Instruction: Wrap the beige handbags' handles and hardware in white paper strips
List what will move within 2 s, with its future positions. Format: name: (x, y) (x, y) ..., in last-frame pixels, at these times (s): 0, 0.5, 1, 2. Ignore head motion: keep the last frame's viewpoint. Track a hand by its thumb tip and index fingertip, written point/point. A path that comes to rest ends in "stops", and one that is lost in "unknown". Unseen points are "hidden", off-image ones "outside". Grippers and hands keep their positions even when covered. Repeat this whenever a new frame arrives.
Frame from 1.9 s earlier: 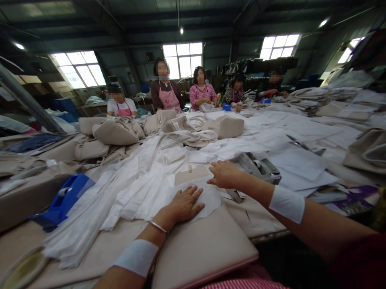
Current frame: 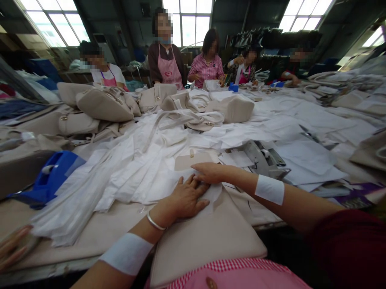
right hand: (194, 180)/(190, 168) (208, 203)/(204, 179) (212, 204)/(206, 180) (193, 160)/(194, 157)

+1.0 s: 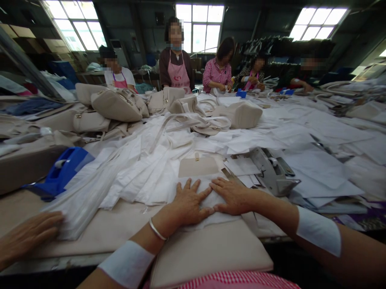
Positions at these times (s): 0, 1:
right hand: (216, 211)/(211, 186) (199, 164)/(200, 161)

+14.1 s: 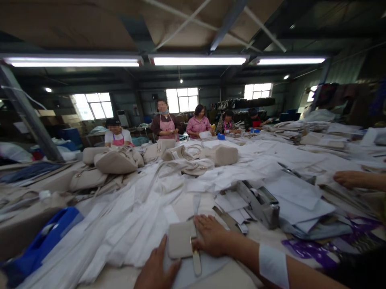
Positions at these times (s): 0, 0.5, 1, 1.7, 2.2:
beige handbag with flap and gold clasp: (196, 263) (204, 286) (202, 284) (203, 288) (204, 288)
white paper sheet: (196, 267) (187, 267) (190, 255) (188, 268) (187, 269)
left hand: (175, 260)/(164, 237) (178, 266)/(177, 261) (177, 268)/(175, 264) (177, 269)/(171, 261) (177, 268)/(171, 261)
right hand: (194, 245)/(194, 220) (205, 274)/(185, 242) (190, 232)/(194, 237) (191, 247)/(195, 256) (193, 254)/(192, 257)

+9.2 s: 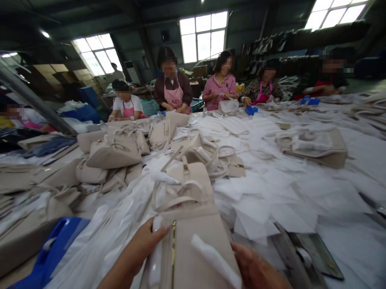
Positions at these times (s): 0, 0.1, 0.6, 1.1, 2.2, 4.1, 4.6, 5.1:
beige handbag with gold zipper and strap: (192, 237) (196, 254) (200, 259) (201, 251) (199, 264) (208, 252) (209, 233) (212, 258)
left hand: (171, 224)/(169, 219) (172, 230)/(172, 225) (171, 252)/(177, 243) (169, 204)/(172, 194) (185, 201)/(181, 201) (174, 238)/(173, 232) unknown
right hand: (251, 251)/(225, 247) (248, 252)/(226, 246) (229, 275)/(225, 243) (228, 278)/(224, 262) (216, 250)/(211, 243) (249, 273)/(247, 268) (237, 259)/(242, 264) (235, 255)/(234, 256)

